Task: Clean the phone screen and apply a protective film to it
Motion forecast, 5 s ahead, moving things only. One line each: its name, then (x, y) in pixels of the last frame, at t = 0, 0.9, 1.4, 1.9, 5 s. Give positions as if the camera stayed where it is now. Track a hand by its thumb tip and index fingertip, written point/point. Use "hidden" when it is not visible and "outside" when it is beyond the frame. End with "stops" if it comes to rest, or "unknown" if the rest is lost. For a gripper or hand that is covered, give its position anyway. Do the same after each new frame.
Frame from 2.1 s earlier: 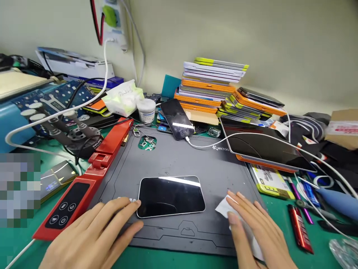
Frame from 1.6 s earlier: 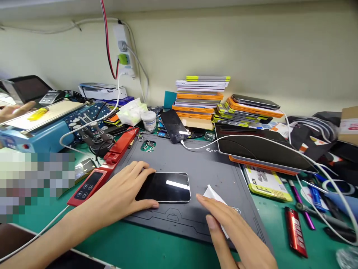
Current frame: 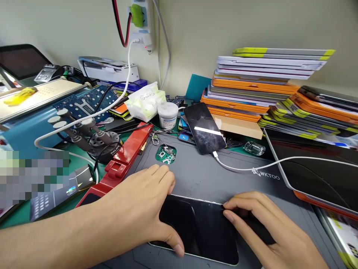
left hand: (181, 256)/(165, 199) (181, 251)/(165, 198) (176, 243)/(165, 201) (174, 236)/(165, 199) (169, 266)/(173, 195)
right hand: (232, 211)/(230, 211) (225, 203)/(228, 212) (228, 201)/(228, 214) (232, 205)/(230, 218) unknown

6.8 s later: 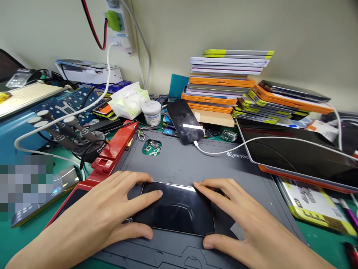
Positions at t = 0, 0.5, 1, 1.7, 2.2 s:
right hand: (203, 233)/(194, 185) (203, 233)/(197, 179) (206, 223)/(197, 178) (206, 229)/(198, 181) (204, 233)/(193, 183)

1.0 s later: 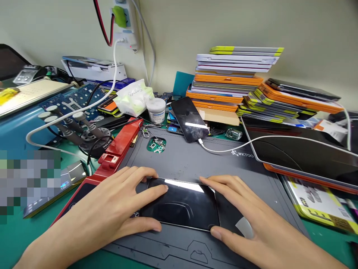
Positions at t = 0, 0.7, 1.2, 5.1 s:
left hand: (156, 219)/(164, 189) (157, 220)/(165, 188) (156, 223)/(165, 189) (155, 228)/(166, 189)
right hand: (211, 220)/(202, 175) (211, 225)/(204, 178) (209, 229)/(198, 180) (223, 225)/(210, 189)

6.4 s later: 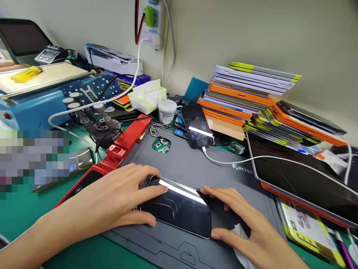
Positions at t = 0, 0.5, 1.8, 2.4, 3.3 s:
left hand: (152, 217)/(163, 191) (149, 217)/(162, 189) (141, 218)/(159, 188) (139, 215)/(157, 188) (151, 223)/(163, 183)
right hand: (211, 228)/(203, 191) (210, 226)/(203, 191) (214, 231)/(206, 193) (214, 233)/(205, 198) (216, 230)/(206, 218)

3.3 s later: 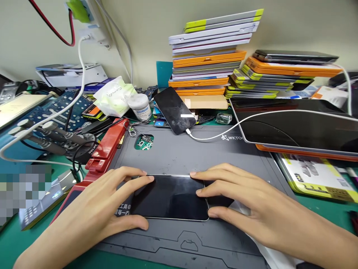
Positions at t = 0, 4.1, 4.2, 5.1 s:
white cleaning wipe: (263, 245) hidden hidden (173, 199)
clear screen protector film: (170, 197) (154, 202) stops
left hand: (146, 221)/(150, 178) (144, 216)/(130, 174) (137, 219)/(126, 176) (108, 222)/(118, 175)

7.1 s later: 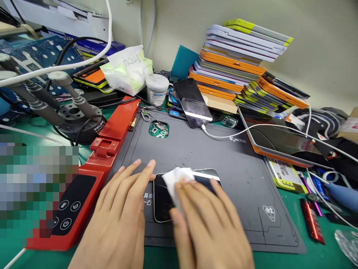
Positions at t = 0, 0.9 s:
right hand: (181, 214)/(186, 185) (178, 205)/(178, 179)

